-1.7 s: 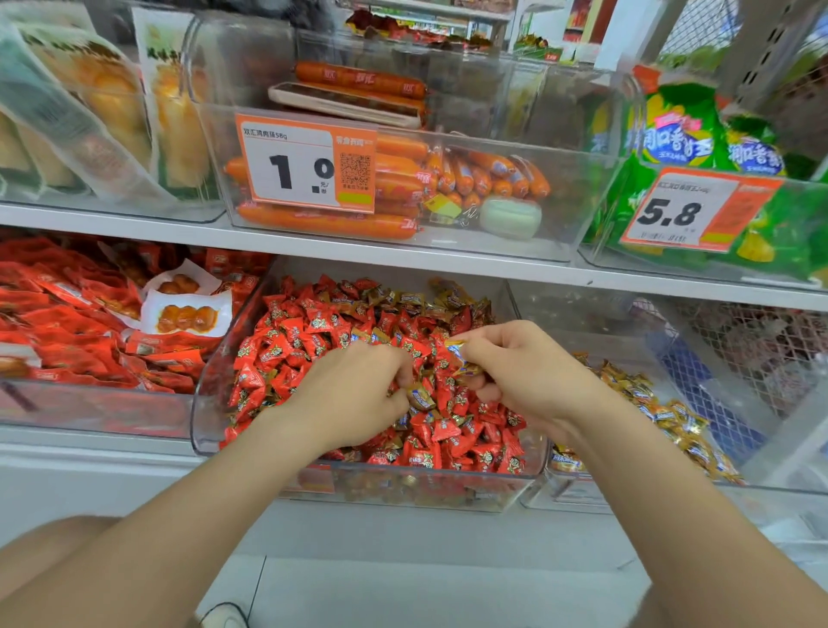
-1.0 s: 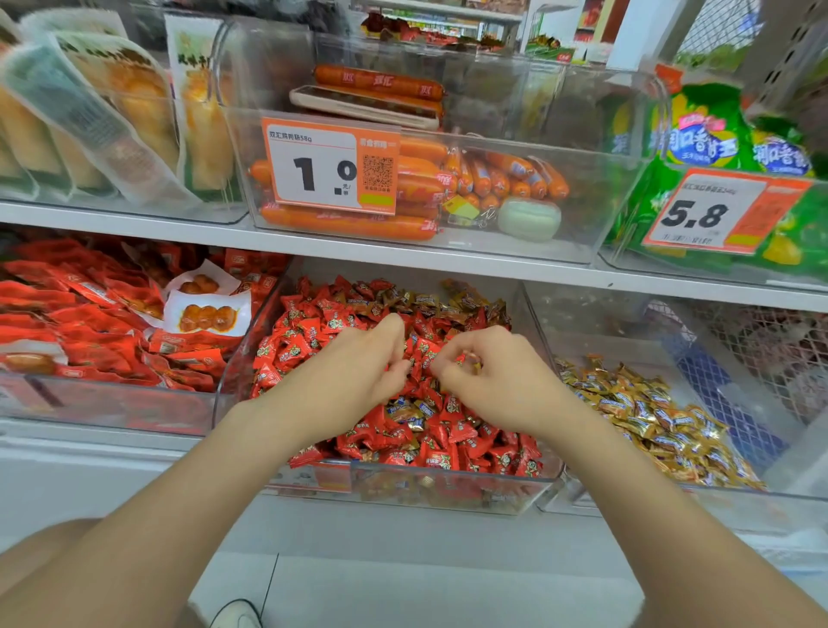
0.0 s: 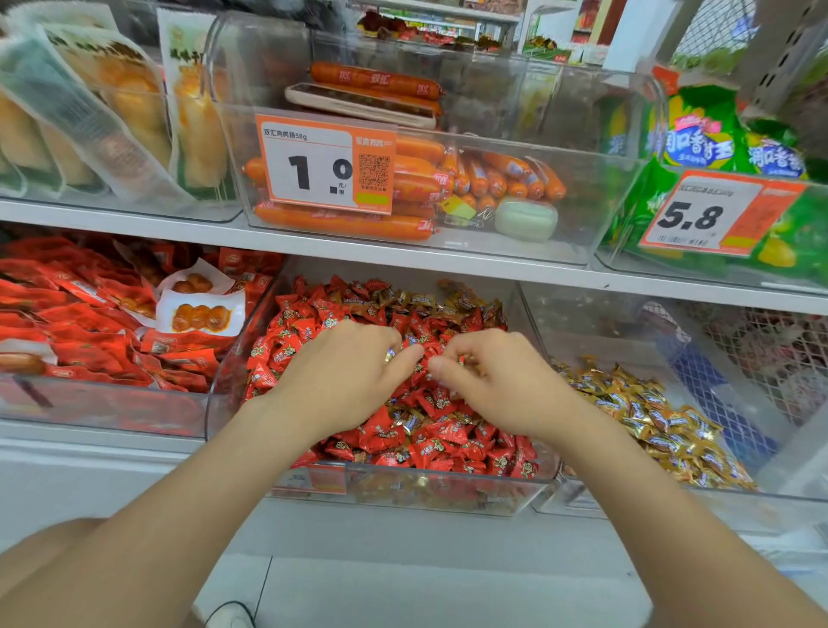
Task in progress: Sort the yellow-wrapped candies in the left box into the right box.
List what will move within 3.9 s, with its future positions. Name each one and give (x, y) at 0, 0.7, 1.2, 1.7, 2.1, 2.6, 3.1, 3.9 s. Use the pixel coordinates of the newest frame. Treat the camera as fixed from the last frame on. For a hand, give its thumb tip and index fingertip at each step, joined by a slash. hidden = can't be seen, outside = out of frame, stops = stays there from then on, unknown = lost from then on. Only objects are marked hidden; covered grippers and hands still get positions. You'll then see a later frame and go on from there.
bunch of gold-wrapped candies: (468, 364) (488, 394) (477, 396) (512, 343) (523, 356) (473, 412) (450, 412) (678, 412)
left hand: (417, 344)/(394, 368) (416, 423)/(400, 402) (440, 376)/(412, 390) (436, 404)/(469, 406) (442, 408)/(450, 402) (407, 389)/(410, 369) (412, 368)/(410, 378) (657, 430)/(654, 431)
right hand: (431, 360)/(449, 387) (476, 407)/(475, 412) (455, 419)/(464, 401) (491, 343)/(508, 343) (497, 358)/(504, 353) (458, 428)/(454, 431) (438, 424)/(429, 413) (673, 378)/(664, 362)

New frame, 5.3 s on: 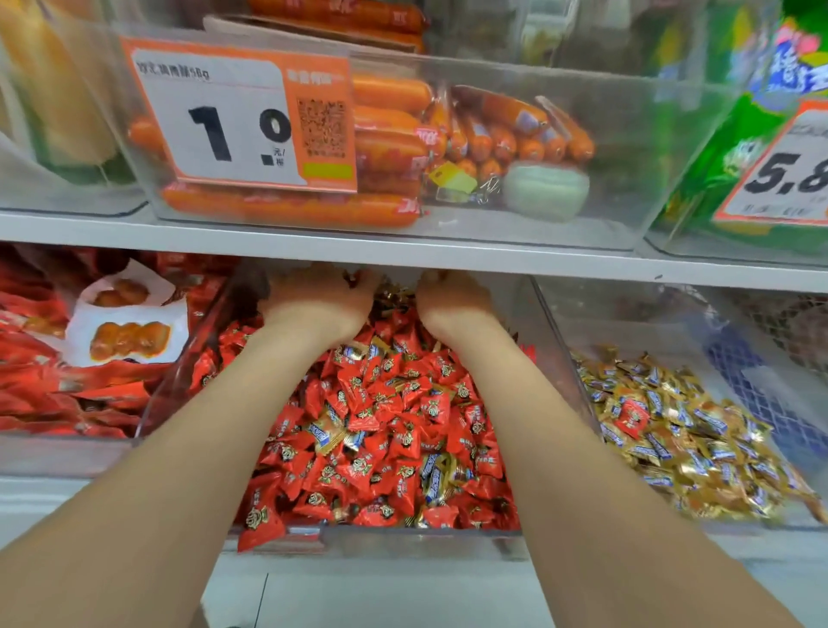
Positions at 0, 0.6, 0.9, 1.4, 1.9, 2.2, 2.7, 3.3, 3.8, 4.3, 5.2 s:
bunch of gold-wrapped candies: hidden hidden hidden (472, 369) (503, 365) (513, 358) (480, 397) (472, 374) (479, 348) (467, 366) (410, 350)
small bunch of gold-wrapped candies: hidden hidden hidden hidden (378, 386) (378, 369) (370, 383) (358, 404) (364, 371) (368, 348) hidden
left hand: (380, 259)/(342, 290) (368, 285)/(391, 273) (362, 359)/(378, 343) (435, 458)/(405, 386) (403, 410)/(414, 370) (366, 370)/(410, 380) (424, 513)/(417, 452) (422, 422)/(392, 422) (375, 335)/(386, 320) (386, 359)/(373, 343) (367, 404)/(364, 386)
right hand: (443, 283)/(438, 299) (410, 279)/(398, 274) (417, 366)/(402, 370) (461, 386)/(440, 357) (500, 336)/(470, 355) (483, 350)/(452, 336) (422, 419)/(424, 384) (443, 382)/(434, 354) (438, 329)/(435, 360) (446, 367)/(463, 384) (390, 370)/(380, 337)

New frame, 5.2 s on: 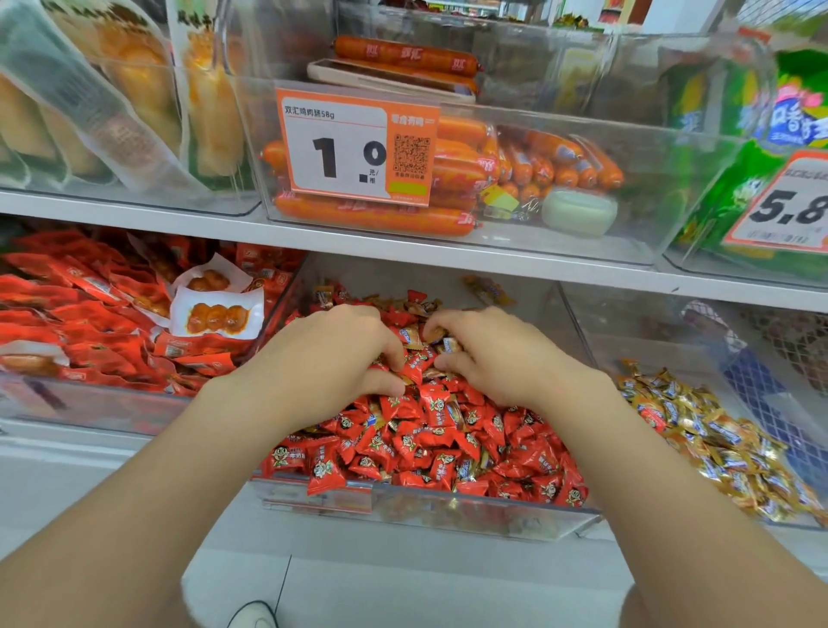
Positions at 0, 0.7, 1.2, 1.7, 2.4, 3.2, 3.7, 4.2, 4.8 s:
bunch of gold-wrapped candies: (449, 346) (617, 394) (765, 422) hidden hidden hidden hidden hidden hidden
small bunch of gold-wrapped candies: hidden (467, 374) (757, 430) hidden hidden hidden hidden hidden hidden
red-wrapped candy: (651, 416) (651, 416) (651, 416) (651, 416) (699, 378) hidden hidden hidden hidden
left hand: (414, 386)/(410, 372) (491, 361)/(483, 386) (775, 428)/(769, 425) (696, 467)/(684, 475) (607, 467)/(612, 463) (425, 436)/(422, 346) (397, 425)/(407, 367) (377, 476)/(399, 454) (372, 465)/(375, 427)
right hand: (431, 362)/(423, 333) (574, 373)/(553, 373) (732, 422)/(713, 412) (687, 415)/(652, 396) (653, 367)/(659, 374) (443, 411)/(435, 364) (407, 461)/(390, 445) (482, 426)/(448, 424) (389, 501)/(358, 453)

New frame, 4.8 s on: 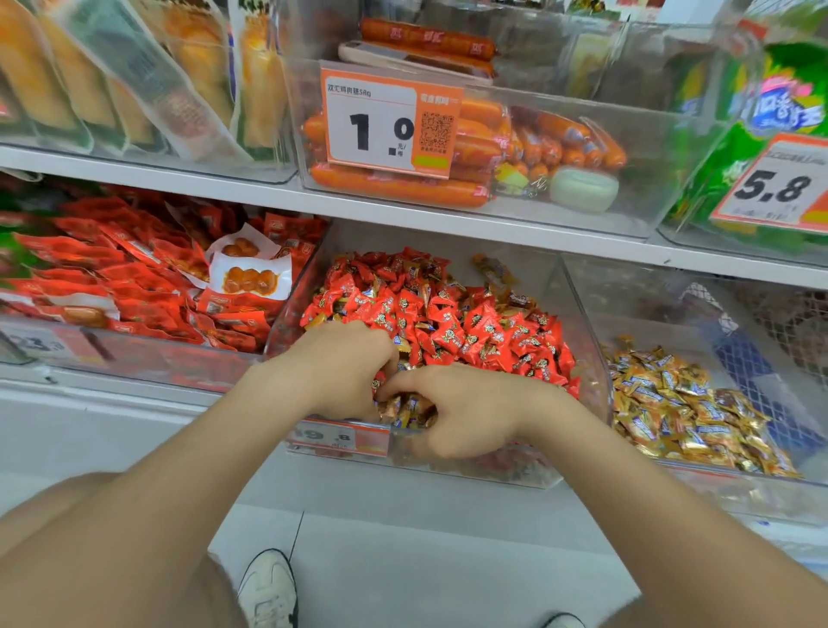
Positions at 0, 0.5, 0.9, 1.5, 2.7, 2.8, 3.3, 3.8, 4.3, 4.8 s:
bunch of gold-wrapped candies: (411, 409) (436, 372) (470, 336) (494, 349) (472, 385) (493, 368) (705, 383) hidden hidden hidden
small bunch of gold-wrapped candies: hidden hidden hidden (410, 417) (408, 335) (408, 340) (628, 371) (737, 387) hidden hidden
left hand: (388, 414)/(391, 383) (402, 374)/(398, 369) (403, 362)/(397, 360) (408, 428)/(426, 424) (422, 337)/(430, 352) (438, 338)/(431, 357) (635, 379)/(665, 381) (714, 418)/(707, 408) (411, 381)/(428, 359) (401, 354)/(412, 338)
right hand: (404, 442)/(376, 403) (421, 391)/(411, 375) (464, 323)/(455, 333) (465, 336)/(453, 314) (446, 390)/(448, 405) (465, 366)/(464, 384) (707, 370)/(709, 388) (772, 390)/(745, 382) (498, 391)/(467, 389) (401, 388)/(429, 369)

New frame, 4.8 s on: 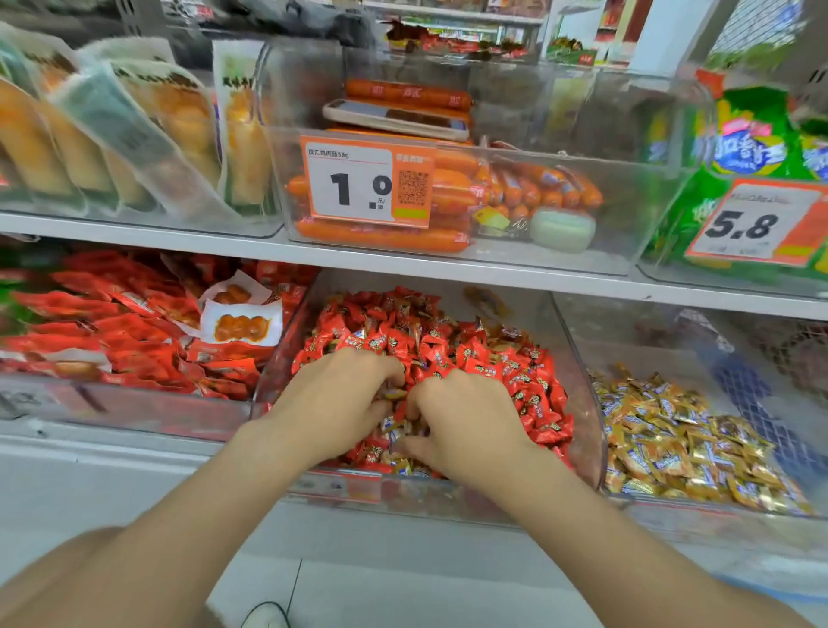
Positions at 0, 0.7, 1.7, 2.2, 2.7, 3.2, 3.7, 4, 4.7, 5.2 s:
bunch of gold-wrapped candies: hidden (427, 404) (418, 429) (476, 387) (625, 348) hidden hidden hidden hidden hidden
small bunch of gold-wrapped candies: hidden (388, 399) (411, 400) (423, 400) (545, 423) (700, 434) hidden hidden hidden hidden
left hand: (391, 396)/(403, 380) (388, 400)/(392, 403) (352, 388)/(380, 407) (445, 404)/(421, 418) (553, 406)/(538, 434) (701, 438)/(705, 426) (508, 390)/(504, 363) (441, 382)/(433, 378) (487, 387)/(466, 351) (465, 364)/(463, 353)
right hand: (393, 432)/(421, 410) (400, 398)/(415, 406) (394, 442)/(381, 430) (456, 387)/(461, 398) (622, 342)/(612, 369) (781, 453)/(710, 407) (559, 381)/(520, 360) (473, 404)/(460, 386) (496, 351)/(491, 336) (515, 339)/(480, 330)

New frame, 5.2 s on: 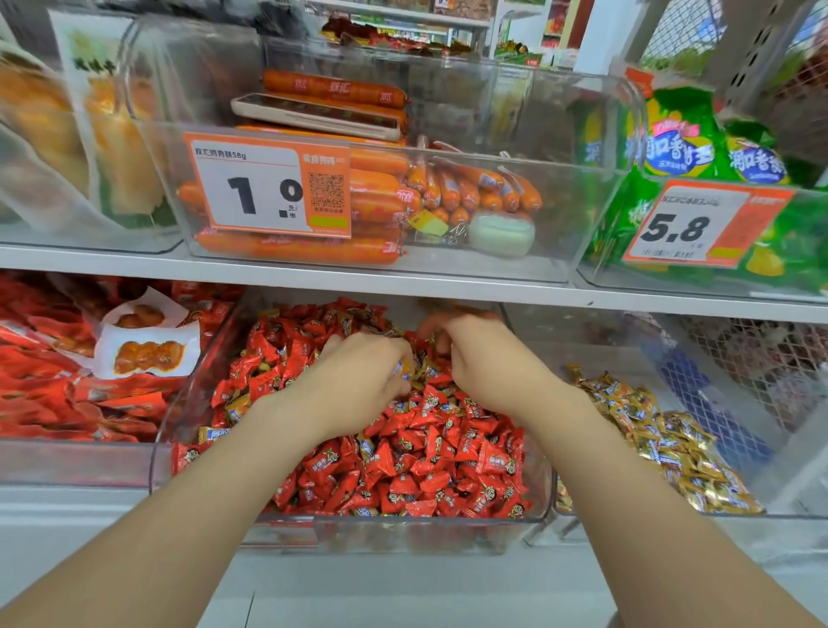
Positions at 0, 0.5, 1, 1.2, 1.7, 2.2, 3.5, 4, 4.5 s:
bunch of gold-wrapped candies: hidden (424, 362) (415, 368) (411, 370) (403, 375) hidden (421, 347) (465, 347) (660, 391)
small bunch of gold-wrapped candies: (405, 368) (378, 346) (374, 365) (372, 372) (368, 392) hidden hidden (404, 371) (673, 460)
left hand: (411, 380)/(409, 368) (401, 338)/(384, 361) (398, 374)/(407, 378) (392, 408)/(393, 387) (367, 363)/(367, 389) (357, 325)/(373, 334) (374, 396)/(401, 376) (397, 349)/(401, 363) (655, 440)/(642, 463)
right hand: (462, 350)/(427, 342) (420, 347)/(421, 339) (459, 354)/(444, 374) (452, 361)/(424, 370) (390, 376)/(407, 365) (420, 345)/(405, 347) (403, 346)/(420, 356) (451, 322)/(492, 375) (647, 387)/(642, 389)

